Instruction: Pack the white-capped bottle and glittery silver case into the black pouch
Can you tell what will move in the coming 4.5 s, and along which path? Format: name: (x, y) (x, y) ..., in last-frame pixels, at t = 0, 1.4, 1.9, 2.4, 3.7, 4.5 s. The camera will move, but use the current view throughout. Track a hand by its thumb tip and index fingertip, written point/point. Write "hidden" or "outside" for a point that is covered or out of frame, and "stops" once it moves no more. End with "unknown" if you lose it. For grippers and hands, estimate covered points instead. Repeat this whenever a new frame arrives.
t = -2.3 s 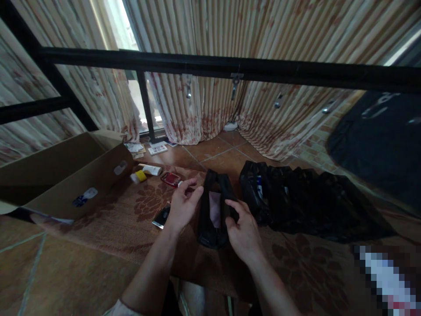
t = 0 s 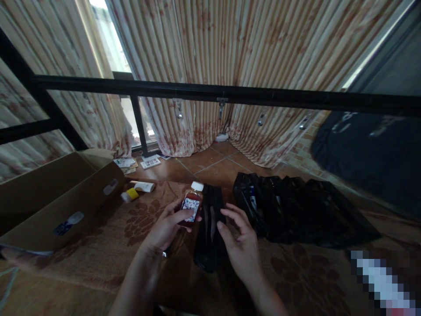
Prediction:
white-capped red bottle: (191, 206) (224, 223) (205, 233) (204, 242) stops
left hand: (196, 211)/(198, 201) (198, 227)/(203, 198) (200, 228)/(206, 201) (200, 226)/(204, 201) (201, 221)/(202, 209) (169, 212)/(165, 213)
right hand: (221, 223)/(220, 213) (223, 218)/(230, 217) (209, 228)/(210, 229) (214, 227)/(211, 227) (221, 223)/(218, 220) (222, 222)/(217, 221)

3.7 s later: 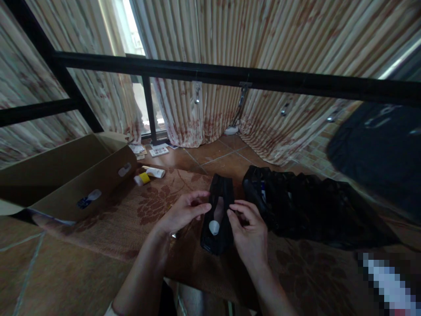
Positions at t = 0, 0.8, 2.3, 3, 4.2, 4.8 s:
left hand: (213, 207)/(212, 197) (179, 198)/(175, 198) (213, 205)/(213, 198) (219, 206)/(220, 200) (220, 219)/(222, 199) (201, 213)/(212, 196)
right hand: (231, 211)/(228, 209) (233, 211)/(228, 209) (234, 211)/(224, 207) (216, 220)/(212, 216) (223, 225)/(218, 210) (243, 225)/(229, 208)

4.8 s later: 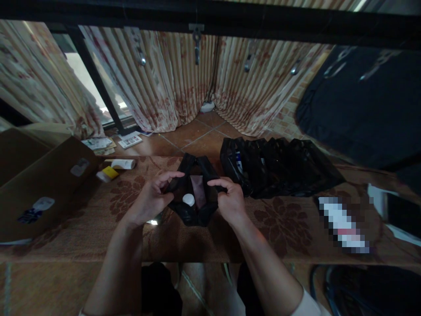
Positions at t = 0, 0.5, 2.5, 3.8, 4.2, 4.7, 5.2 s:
glittery silver case: (155, 219) (155, 219) (151, 183) (188, 179) (200, 176) (197, 179) (195, 185)
left hand: (175, 196)/(186, 177) (180, 187)/(185, 176) (138, 172)/(155, 170) (179, 173)/(182, 177) (190, 186)/(186, 171) (186, 189)/(187, 172) (181, 189)/(188, 164)
right hand: (220, 198)/(206, 185) (220, 193)/(209, 181) (209, 183)/(206, 178) (199, 189)/(208, 166) (210, 184)/(214, 170) (206, 185)/(205, 175) (204, 187)/(203, 178)

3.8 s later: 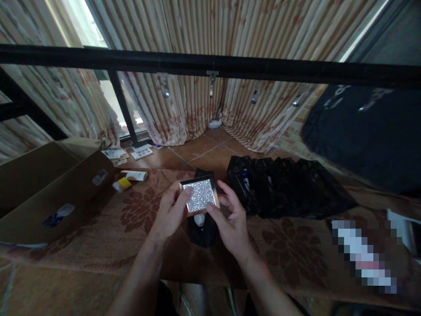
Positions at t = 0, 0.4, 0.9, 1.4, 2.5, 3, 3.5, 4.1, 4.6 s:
black pouch: (203, 224) (206, 214) stops
glittery silver case: (199, 195) (210, 192) (207, 195) (205, 200) (199, 199) (202, 198) (206, 200) stops
left hand: (191, 188)/(193, 192) (200, 201)/(196, 186) (195, 203)/(197, 187) (190, 203)/(198, 180) (188, 203)/(196, 193) (193, 202)/(197, 191) (198, 204)/(202, 190) (200, 202)/(201, 193) (200, 199)/(201, 193)
right hand: (209, 205)/(217, 183) (219, 200)/(223, 187) (215, 201)/(214, 192) (213, 203)/(213, 194) (206, 208)/(204, 195) (210, 205)/(209, 192) (208, 206)/(208, 195) (210, 203)/(211, 190) (207, 208)/(213, 185)

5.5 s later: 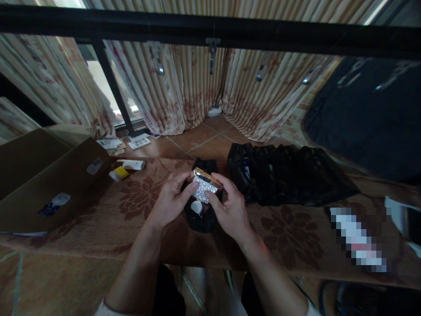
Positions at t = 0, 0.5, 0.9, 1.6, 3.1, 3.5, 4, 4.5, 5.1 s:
left hand: (197, 185)/(199, 180) (203, 194)/(199, 182) (203, 192)/(201, 182) (199, 192)/(199, 181) stops

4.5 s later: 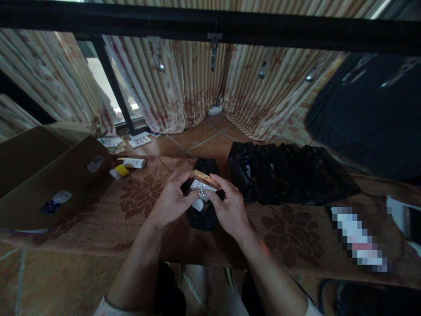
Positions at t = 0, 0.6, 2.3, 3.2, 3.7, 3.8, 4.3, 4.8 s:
right hand: (208, 191)/(208, 176) (208, 190)/(209, 175) (222, 180)/(219, 172) (213, 189)/(215, 173) stops

